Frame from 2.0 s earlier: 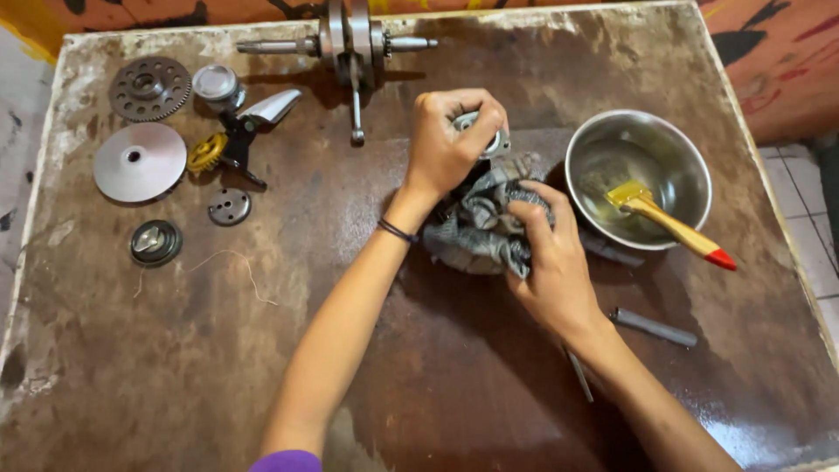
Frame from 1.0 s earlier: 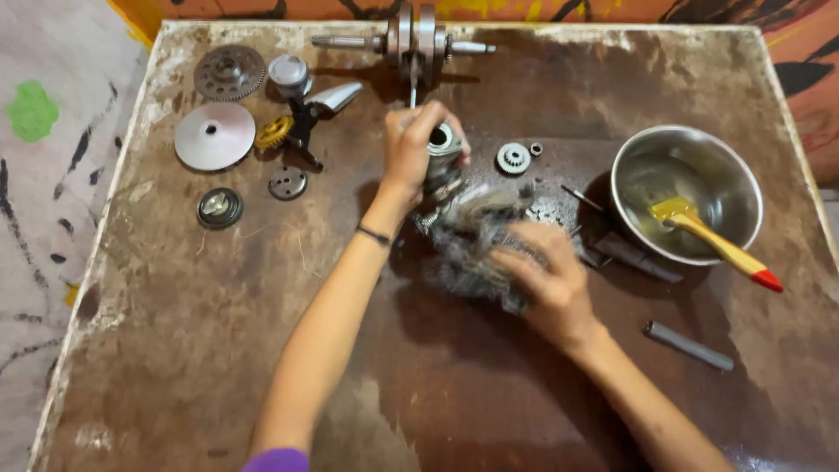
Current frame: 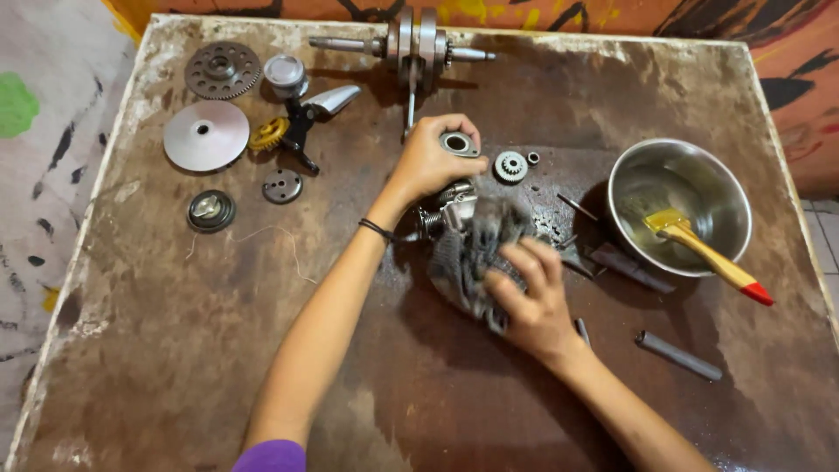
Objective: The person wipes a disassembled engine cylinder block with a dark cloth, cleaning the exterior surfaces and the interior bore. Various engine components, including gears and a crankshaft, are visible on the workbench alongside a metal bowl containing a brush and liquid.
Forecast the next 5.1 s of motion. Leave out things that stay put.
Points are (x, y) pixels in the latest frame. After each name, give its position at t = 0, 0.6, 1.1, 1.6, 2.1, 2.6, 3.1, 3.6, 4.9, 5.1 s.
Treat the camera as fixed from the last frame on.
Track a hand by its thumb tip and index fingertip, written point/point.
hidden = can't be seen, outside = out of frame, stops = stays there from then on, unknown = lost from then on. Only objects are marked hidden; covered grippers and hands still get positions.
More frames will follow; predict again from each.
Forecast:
dark grey checked cloth: (477, 260) (484, 244) (470, 264) (463, 270) (449, 293) (635, 288) (486, 241) (479, 239) (442, 198) (444, 193)
silver metal engine block (carburetor-like body): (448, 199) (468, 194) (461, 197) (456, 203) (457, 208) (458, 212) (451, 202) (458, 201) hidden hidden
left hand: (483, 161)/(473, 149) (486, 151)/(473, 140) (481, 155)/(470, 152) (462, 156)/(452, 155) (468, 152)/(460, 150) (469, 152)/(459, 153) (462, 153)/(453, 153) (467, 155)/(456, 154) (458, 152)/(454, 149) (453, 152)/(451, 147)
right hand: (485, 290)/(487, 271) (498, 273)/(501, 253) (487, 295)/(488, 265) (493, 307)/(472, 269) (465, 309)/(468, 271) (658, 267)/(627, 243) (480, 302)/(487, 257) (486, 259)/(509, 214) (435, 257)/(414, 236) (449, 250)/(442, 234)

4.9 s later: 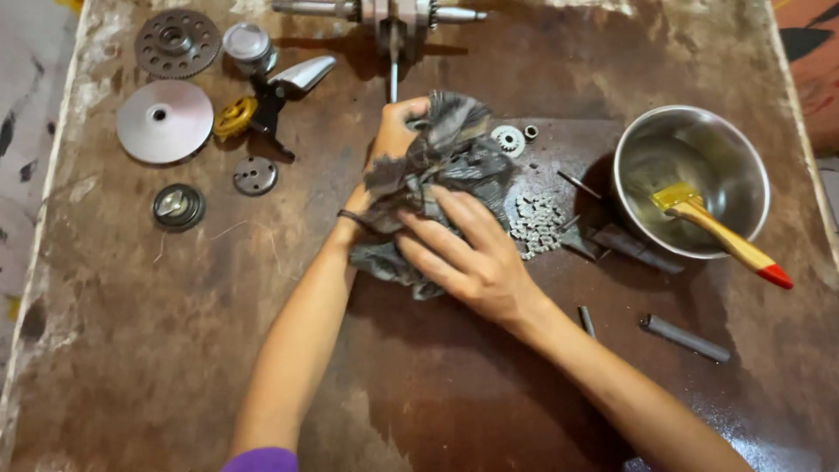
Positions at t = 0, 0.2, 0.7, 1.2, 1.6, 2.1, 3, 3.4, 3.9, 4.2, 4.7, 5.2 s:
dark grey checked cloth: (433, 184) (434, 178) (543, 129) (440, 90) (482, 182) (593, 132) (508, 164) (488, 222) (490, 212) (498, 223) (420, 188) (501, 135)
silver metal engine block (carburetor-like body): hidden hidden (456, 202) (462, 208) (437, 200) (468, 200) (451, 210) (441, 189) (447, 182) (435, 195) (449, 196) (462, 197)
left hand: (447, 124)/(442, 120) (441, 125)/(438, 119) (439, 129)/(442, 125) (443, 137)/(442, 121) (451, 124)/(448, 126) (463, 131)/(451, 133) (457, 139)/(448, 136) (458, 133)/(444, 136) (460, 133)/(446, 135) (458, 137)/(444, 136) (425, 122)/(434, 112) (452, 135)/(451, 127)
right hand: (428, 249)/(404, 229) (443, 241)/(435, 224) (540, 161)/(532, 150) (458, 102)/(453, 106) (514, 214)/(497, 148) (599, 182)/(586, 181) (507, 187)/(499, 167) (502, 292)/(474, 240) (507, 270)/(503, 225) (522, 253)/(508, 223) (419, 231)/(431, 182) (509, 169)/(505, 141)

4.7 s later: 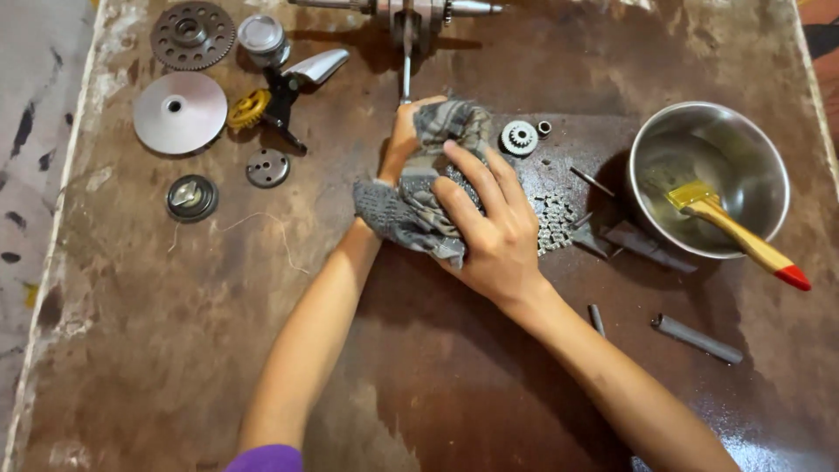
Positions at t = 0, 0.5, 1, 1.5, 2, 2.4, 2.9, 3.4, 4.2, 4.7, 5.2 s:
dark grey checked cloth: (426, 184) (508, 133) (510, 141) (453, 278) (517, 237) (492, 248) (527, 241) (495, 242) (511, 259) (486, 182) (509, 165)
silver metal engine block (carburetor-like body): (456, 194) (469, 195) (462, 206) (460, 200) (471, 185) (465, 191) (468, 195) (456, 194) (454, 198) (447, 217) (447, 198)
left hand: (434, 120)/(443, 110) (461, 134)/(459, 126) (465, 136)/(456, 136) (468, 137)/(456, 135) (467, 134)/(455, 130) (466, 132)/(455, 128) (466, 133)/(453, 130) (460, 134)/(446, 133) (461, 135)/(447, 132) (459, 138)/(449, 133) (458, 128)/(446, 125)
right hand: (424, 227)/(437, 178) (516, 167)/(513, 139) (518, 171)/(528, 161) (487, 310)/(486, 294) (504, 276)/(517, 258) (476, 258)/(521, 221) (532, 242)/(550, 220) (484, 282)/(490, 232) (513, 270)/(518, 230) (478, 191)/(496, 172) (506, 150)/(499, 143)

